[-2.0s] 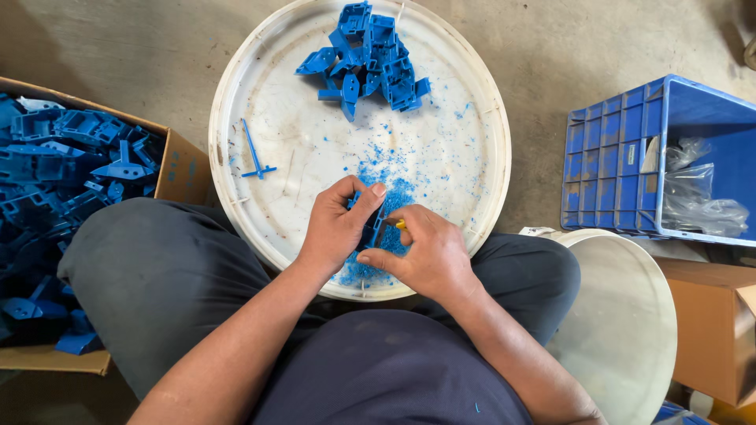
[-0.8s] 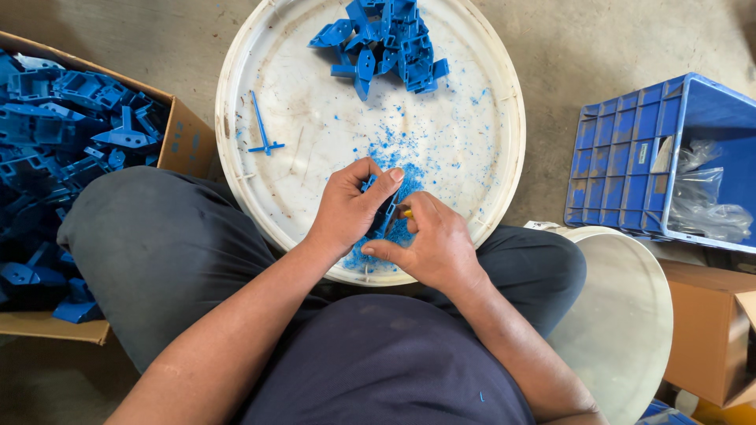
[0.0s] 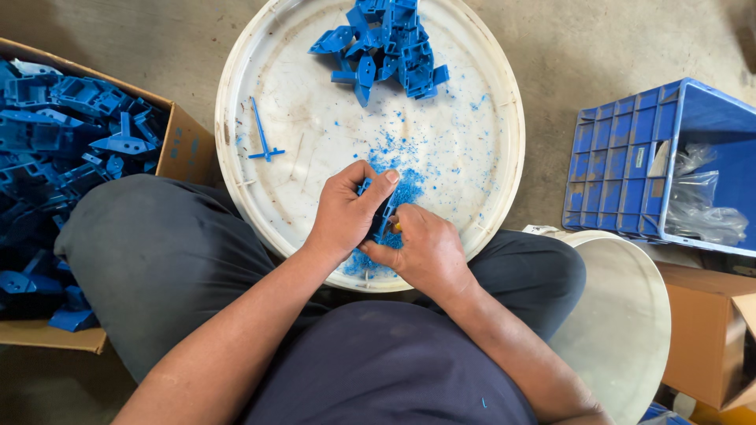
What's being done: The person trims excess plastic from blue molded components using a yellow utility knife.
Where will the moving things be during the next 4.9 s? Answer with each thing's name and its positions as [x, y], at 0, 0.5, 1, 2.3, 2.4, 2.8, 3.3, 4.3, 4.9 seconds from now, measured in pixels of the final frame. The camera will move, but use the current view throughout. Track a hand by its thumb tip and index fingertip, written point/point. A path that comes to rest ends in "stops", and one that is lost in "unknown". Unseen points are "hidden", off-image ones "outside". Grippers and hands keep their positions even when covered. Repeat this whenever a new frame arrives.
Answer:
blue molded plastic component: [380, 215] [376, 208] [378, 209] [380, 197] [380, 198] [379, 199] [373, 208] stops
yellow utility knife: [397, 224] [390, 231] [390, 229] [406, 219] [405, 221] [401, 230] [421, 195] [413, 229] [396, 217]
left hand: [394, 177]/[376, 199] [387, 170]/[375, 193] [387, 168]/[375, 192] [360, 158]/[362, 181] [361, 158]/[366, 182] [360, 158]/[363, 186] [372, 162]/[370, 184] stops
right hand: [362, 250]/[400, 232] [362, 242]/[399, 240] [361, 243]/[397, 237] [375, 219]/[405, 230] [375, 219]/[404, 232] [374, 224]/[404, 240] [403, 190]/[410, 194] [390, 234]/[400, 221] [366, 233]/[392, 214]

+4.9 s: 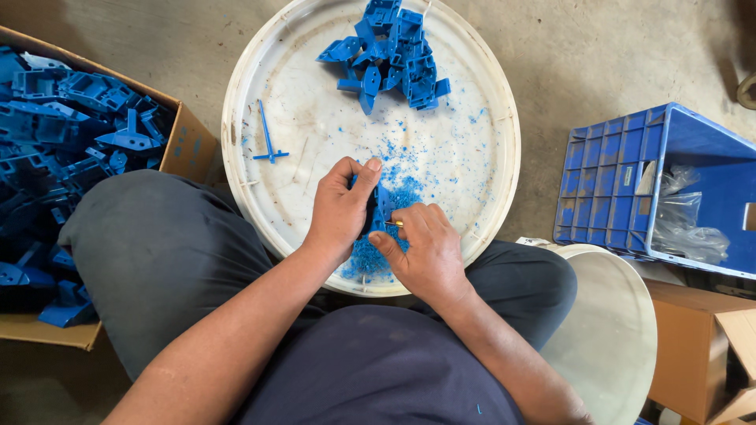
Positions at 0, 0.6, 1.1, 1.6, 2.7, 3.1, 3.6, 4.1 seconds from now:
yellow utility knife: [398, 223] [395, 233] [407, 225] [418, 231] [411, 229] [422, 213] [411, 213] [409, 214]
left hand: [376, 162]/[370, 187] [385, 167]/[372, 190] [384, 167]/[369, 190] [380, 162]/[378, 184] [368, 162]/[376, 174] [394, 191]/[380, 190] [392, 177]/[384, 191] [391, 178]/[385, 190]
right hand: [369, 238]/[394, 220] [363, 242]/[396, 238] [371, 242]/[396, 227] [389, 239]/[404, 228] [378, 239]/[400, 234] [401, 212]/[406, 214] [372, 254]/[401, 209] [369, 250]/[404, 217]

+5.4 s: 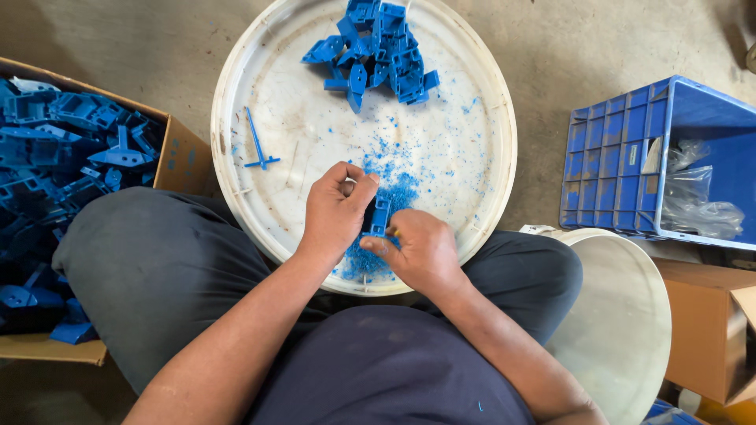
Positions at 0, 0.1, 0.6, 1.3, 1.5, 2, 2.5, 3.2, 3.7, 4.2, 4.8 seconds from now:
blue molded plastic component: [377, 214] [374, 217] [377, 220] [371, 229] [341, 204] [363, 182] [333, 176] [370, 207] [373, 218] stops
yellow utility knife: [395, 233] [406, 216] [396, 218] [397, 237] [369, 225] [402, 189] [396, 152] [406, 205] [403, 217] stops
left hand: [374, 179]/[368, 190] [375, 180]/[369, 189] [379, 183]/[371, 196] [366, 194]/[355, 211] [333, 170]/[321, 182] [345, 152]/[360, 160] [337, 139]/[336, 151] [365, 163]/[365, 187] [371, 178]/[371, 200] stops
right hand: [358, 247]/[396, 239] [364, 253]/[397, 211] [361, 251]/[399, 226] [369, 247]/[383, 205] [341, 228]/[356, 192] [369, 187]/[385, 172] [382, 158]/[386, 138] [368, 233]/[396, 202] [365, 240]/[399, 220] [364, 235]/[401, 220] [363, 234]/[399, 221]

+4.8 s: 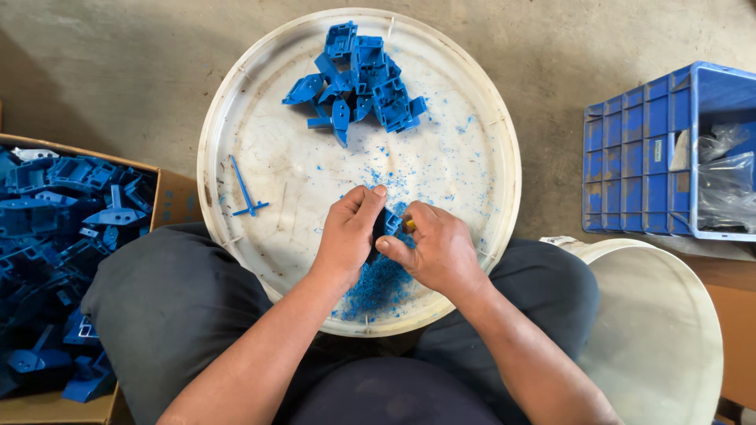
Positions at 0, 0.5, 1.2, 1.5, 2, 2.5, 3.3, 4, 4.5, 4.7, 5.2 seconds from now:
blue molded plastic component: [384, 228] [388, 222] [386, 214] [387, 215] [386, 215] [385, 216] [391, 199] [388, 197] [380, 220] [380, 223] [381, 227]
left hand: [380, 187]/[377, 216] [383, 186]/[375, 216] [368, 182]/[367, 206] [371, 183]/[372, 204] [371, 184]/[371, 205] [364, 182]/[370, 203] [386, 202]/[381, 189] [388, 197]/[379, 190] [381, 183]/[378, 206] stops
right hand: [373, 246]/[412, 228] [373, 239]/[407, 229] [380, 236]/[408, 212] [379, 233]/[410, 216] [382, 235]/[412, 227] [379, 241]/[402, 231] [382, 229]/[413, 227] [384, 228]/[416, 234] [373, 261]/[405, 214] [370, 266]/[406, 223] [364, 261]/[402, 224]

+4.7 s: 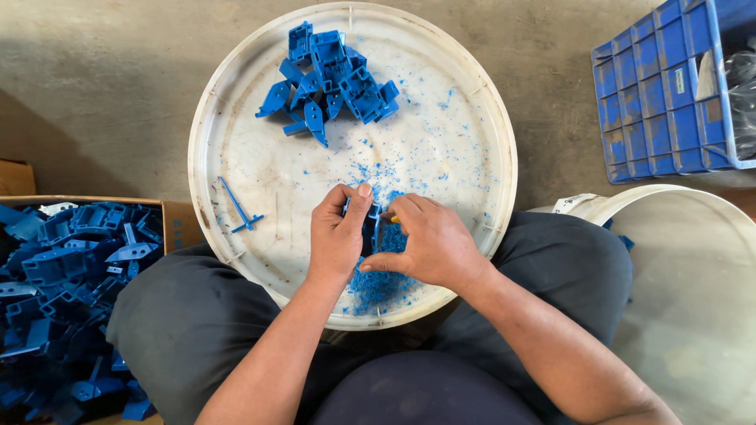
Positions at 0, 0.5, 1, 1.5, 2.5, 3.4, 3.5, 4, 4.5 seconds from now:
yellow utility knife: [395, 218] [390, 222] [391, 224] [392, 224] [390, 230] [387, 233] [385, 236] [386, 244] [398, 221]
left hand: [366, 189]/[366, 212] [365, 190]/[365, 214] [366, 187]/[365, 213] [365, 187]/[363, 214] [361, 186]/[362, 213] [359, 183]/[361, 211] [358, 183]/[360, 211] [354, 182]/[358, 210] [351, 182]/[352, 209]
right hand: [364, 273]/[396, 223] [360, 268]/[395, 224] [360, 264]/[394, 224] [360, 261]/[395, 225] [356, 261]/[393, 229] [356, 266]/[388, 233] [354, 267]/[390, 236] [356, 266]/[397, 250] [364, 238]/[384, 216]

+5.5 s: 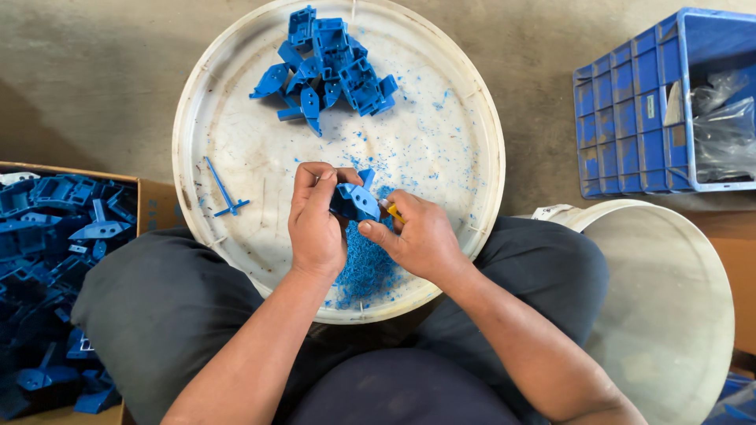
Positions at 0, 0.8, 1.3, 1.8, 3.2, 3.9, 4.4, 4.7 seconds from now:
yellow utility knife: [393, 213] [390, 217] [399, 210] [420, 189] [388, 227] [385, 213] stops
left hand: [329, 174]/[331, 177] [329, 172]/[334, 175] [336, 174]/[349, 181] [338, 170]/[351, 179] [339, 161]/[340, 183] [353, 168]/[346, 181] stops
right hand: [360, 229]/[391, 218] [363, 218]/[394, 227] [365, 219]/[385, 201] [406, 190]/[405, 188] [371, 236]/[380, 219] [357, 235]/[381, 211] stops

